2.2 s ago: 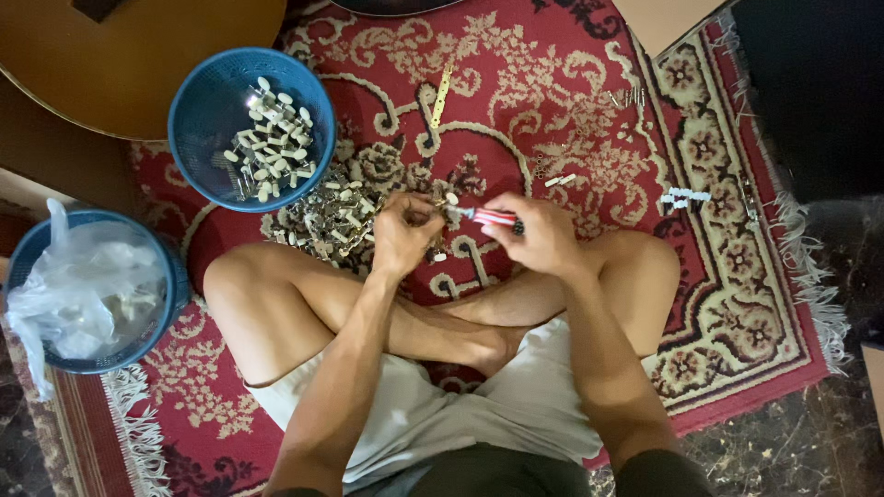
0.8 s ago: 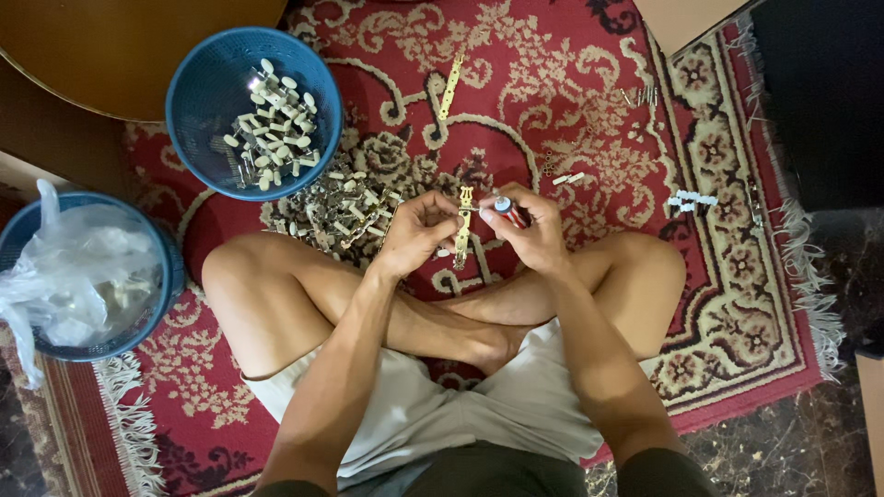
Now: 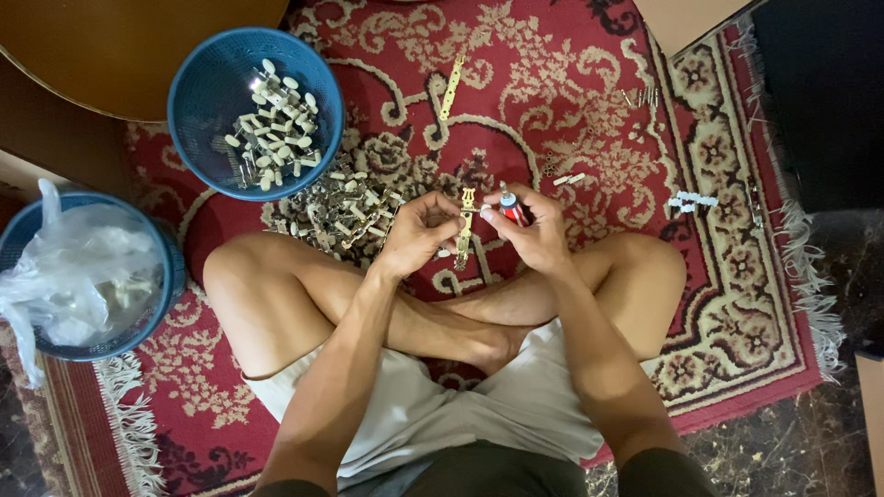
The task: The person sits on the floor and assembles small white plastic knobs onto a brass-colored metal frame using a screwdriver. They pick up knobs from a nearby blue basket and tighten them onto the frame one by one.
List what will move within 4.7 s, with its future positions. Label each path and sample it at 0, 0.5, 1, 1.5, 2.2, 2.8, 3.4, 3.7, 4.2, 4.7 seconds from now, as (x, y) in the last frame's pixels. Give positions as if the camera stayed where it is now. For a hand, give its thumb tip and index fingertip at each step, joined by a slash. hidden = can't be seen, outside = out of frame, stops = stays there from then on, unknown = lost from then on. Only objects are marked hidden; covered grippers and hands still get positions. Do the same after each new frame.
brass tuner mounting plate: (466, 228) (468, 221) (464, 225) (465, 225) (443, 198) (446, 199) (451, 196) stops
stars-and-stripes screwdriver: (511, 208) (515, 204) (515, 202) (516, 206) (492, 223) (487, 227) (482, 221) (482, 222) (481, 221) (487, 227)
tuning peg with white knob: (479, 210) (481, 207) (481, 204) (480, 209) (457, 185) stops
left hand: (462, 226)/(460, 216) (464, 215)/(465, 197) (468, 219)/(470, 200) (470, 221)/(471, 202) (445, 205)/(444, 181) (445, 209)/(450, 190) (447, 207)/(455, 191) (451, 199)/(459, 184) (450, 201)/(461, 183) (444, 203)/(454, 188)
right hand: (486, 213)/(487, 198) (488, 208)/(488, 195) (491, 205)/(492, 193) (487, 211)/(486, 199) (475, 228)/(469, 207) (474, 231)/(462, 210) (478, 229)/(470, 217) (476, 223)/(464, 206) stops

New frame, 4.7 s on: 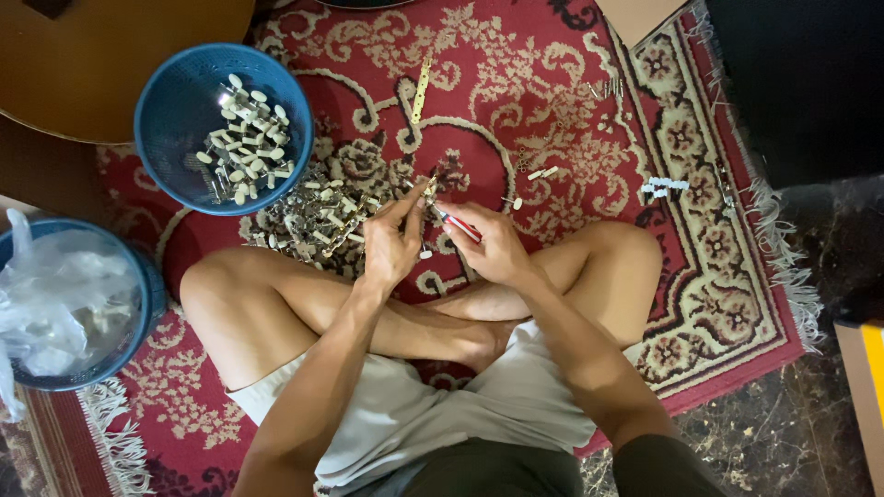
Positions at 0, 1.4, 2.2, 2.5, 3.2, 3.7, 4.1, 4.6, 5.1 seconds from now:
brass tuner mounting plate: (425, 196) (405, 194) (408, 202) (404, 203) (393, 194) stops
tuning peg with white knob: (430, 184) (416, 180) (416, 177) (413, 181) (404, 179) (399, 188) (404, 184) (409, 187) (404, 177)
left hand: (417, 205)/(426, 190) (404, 193)/(401, 178) (406, 191)/(404, 178) (399, 184)/(401, 178) (388, 182)/(393, 179) (382, 187)/(389, 186) (390, 194)/(393, 182) (392, 196)/(394, 182) (393, 196)/(391, 175)
right hand: (444, 226)/(433, 207) (464, 214)/(470, 204) (462, 208)/(470, 203) (461, 210)/(470, 203) (462, 209)/(470, 203) (463, 209)/(470, 201) (463, 212)/(470, 204) (465, 211)/(471, 205) (426, 247)/(438, 245)

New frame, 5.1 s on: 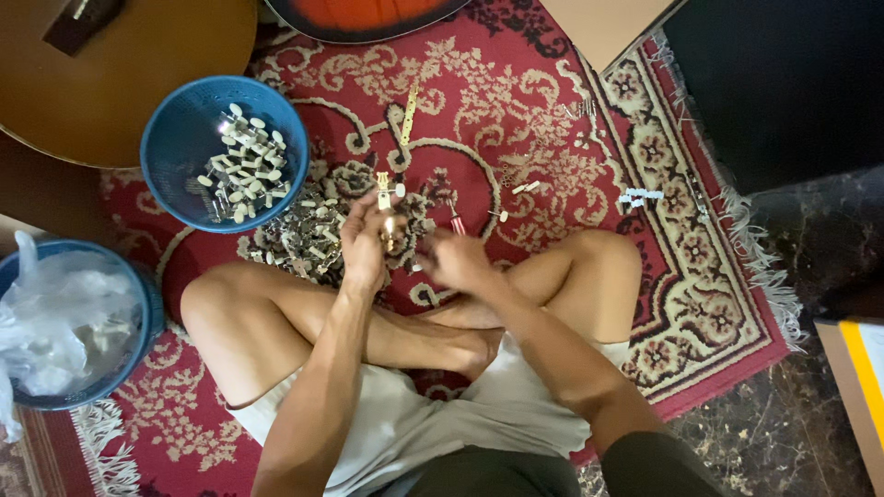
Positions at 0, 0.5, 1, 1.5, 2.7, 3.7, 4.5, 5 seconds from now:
brass tuner mounting plate: (385, 208) (396, 201) (415, 204) (425, 211) (427, 209) (423, 210) (404, 204) (397, 210)
tuning peg with white knob: (395, 191) (404, 179) (425, 184) (438, 192) (440, 195) (439, 195) (414, 181) (404, 183)
tuning peg with white knob: (416, 265) (422, 241) (428, 211) (434, 215) hidden hidden (411, 203) (399, 207)
left hand: (385, 208)/(383, 189) (397, 211)/(390, 188) (415, 217)/(413, 200) (422, 223)/(425, 211) (434, 225)/(436, 215) (425, 220)/(428, 214) (406, 210)/(412, 208) (394, 213)/(401, 214)
right hand: (418, 258)/(430, 256) (418, 277)/(422, 267) (434, 219)/(432, 210) (432, 217)/(431, 209) (433, 217)/(428, 211) (434, 218)/(432, 213) (544, 147)/(551, 112) (551, 129)/(548, 117)

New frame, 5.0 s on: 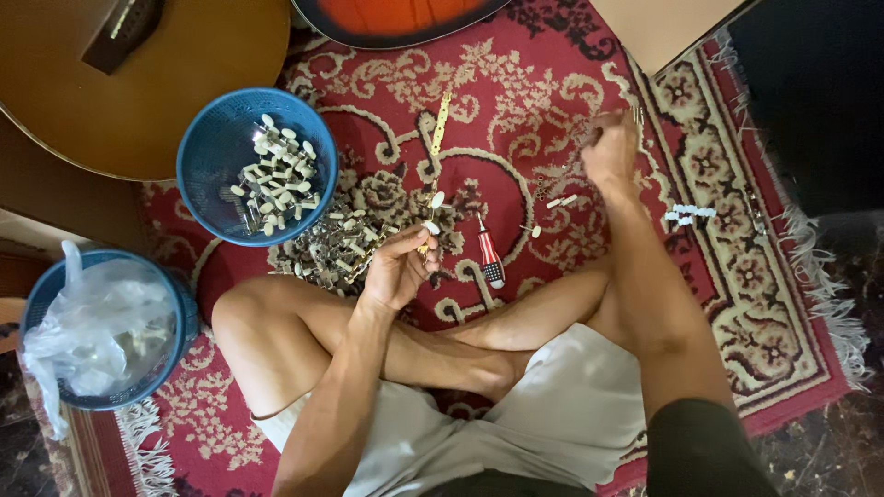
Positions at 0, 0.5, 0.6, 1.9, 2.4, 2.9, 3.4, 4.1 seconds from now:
brass tuner mounting plate: (427, 228) (436, 232) (439, 232) (448, 227) stops
tuning peg with white knob: (435, 200) (445, 204) (449, 207) (458, 202) (458, 203) (459, 205) stops
tuning peg with white knob: (430, 228) (438, 232) (441, 233) (457, 228) (457, 229) stops
left hand: (424, 232)/(432, 232) (432, 238)/(441, 234) (434, 240)/(444, 236) (448, 239)/(452, 226) stops
right hand: (594, 138)/(591, 125) (471, 243)/(453, 213) (473, 243)/(455, 216) (465, 237)/(464, 224) stops

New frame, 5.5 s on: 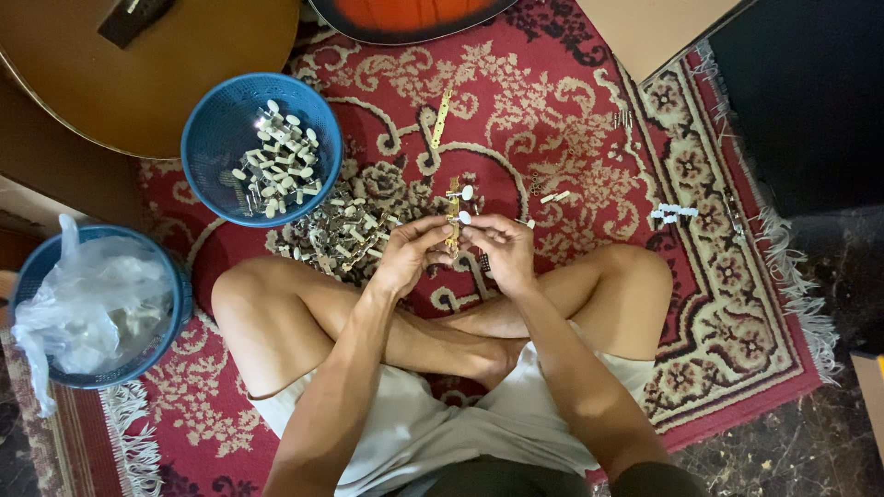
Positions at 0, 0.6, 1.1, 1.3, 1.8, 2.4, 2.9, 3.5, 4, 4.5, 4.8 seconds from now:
brass tuner mounting plate: (453, 218) (453, 223) (449, 225) (448, 224) (435, 218) (435, 215) (438, 212) (432, 214) (434, 215) (441, 215) (444, 216)
tuning peg with white knob: (463, 193) (463, 198) (459, 200) (457, 200) (445, 194) (443, 192) (446, 189) (441, 192) (443, 192) (449, 192) (454, 196)
tuning peg with white knob: (461, 218) (464, 220) (462, 222) (460, 223) (446, 217) (446, 215) (448, 213) (444, 215) (445, 216) (451, 216) (452, 222)
left hand: (456, 227)/(457, 219) (455, 234)/(451, 224) (454, 239)/(448, 228) (452, 239)/(447, 226) (437, 233)/(434, 222) (436, 227)/(431, 216) (438, 226)/(434, 214) (434, 231)/(429, 217) (435, 231)/(430, 217) (442, 231)/(438, 217) (447, 234)/(441, 219)
right hand: (466, 231)/(469, 220) (458, 235)/(458, 229) (455, 237)/(458, 231) (452, 237)/(457, 231) (492, 225)/(487, 200) (530, 176)/(538, 171) (494, 196)/(498, 194) (491, 217)/(497, 205) (492, 214)/(493, 206) (475, 225)/(478, 213) (456, 231)/(454, 228)

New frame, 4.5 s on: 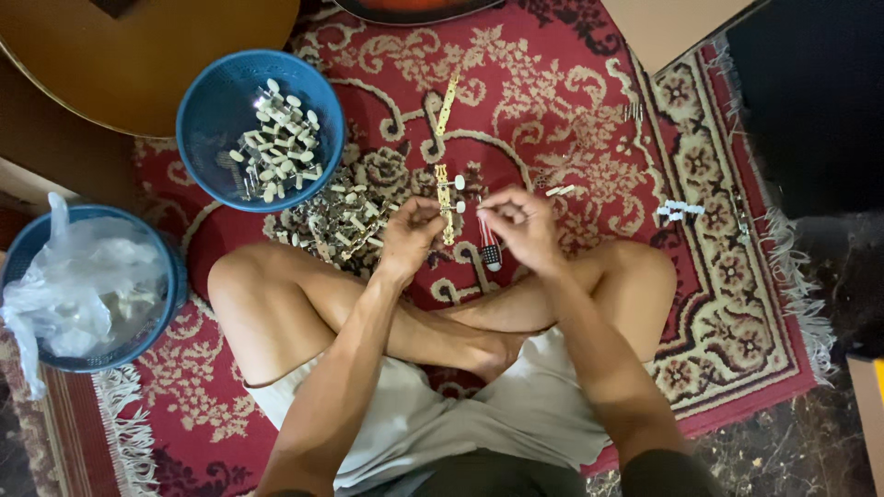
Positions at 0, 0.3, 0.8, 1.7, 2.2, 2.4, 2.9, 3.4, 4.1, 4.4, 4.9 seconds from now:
tuning peg with white knob: (454, 182) (459, 186) (462, 187) (457, 185) (439, 174) (445, 176) (450, 179) (457, 183) stops
right hand: (480, 217)/(483, 204) (460, 223)/(458, 219) (461, 219)/(458, 219) (490, 200)/(484, 196) (558, 176)/(554, 173) (500, 203)/(503, 196) (501, 196)/(503, 186) (473, 213)/(475, 209) (479, 208)/(479, 203) (485, 209)/(485, 201) (485, 208)/(486, 199)

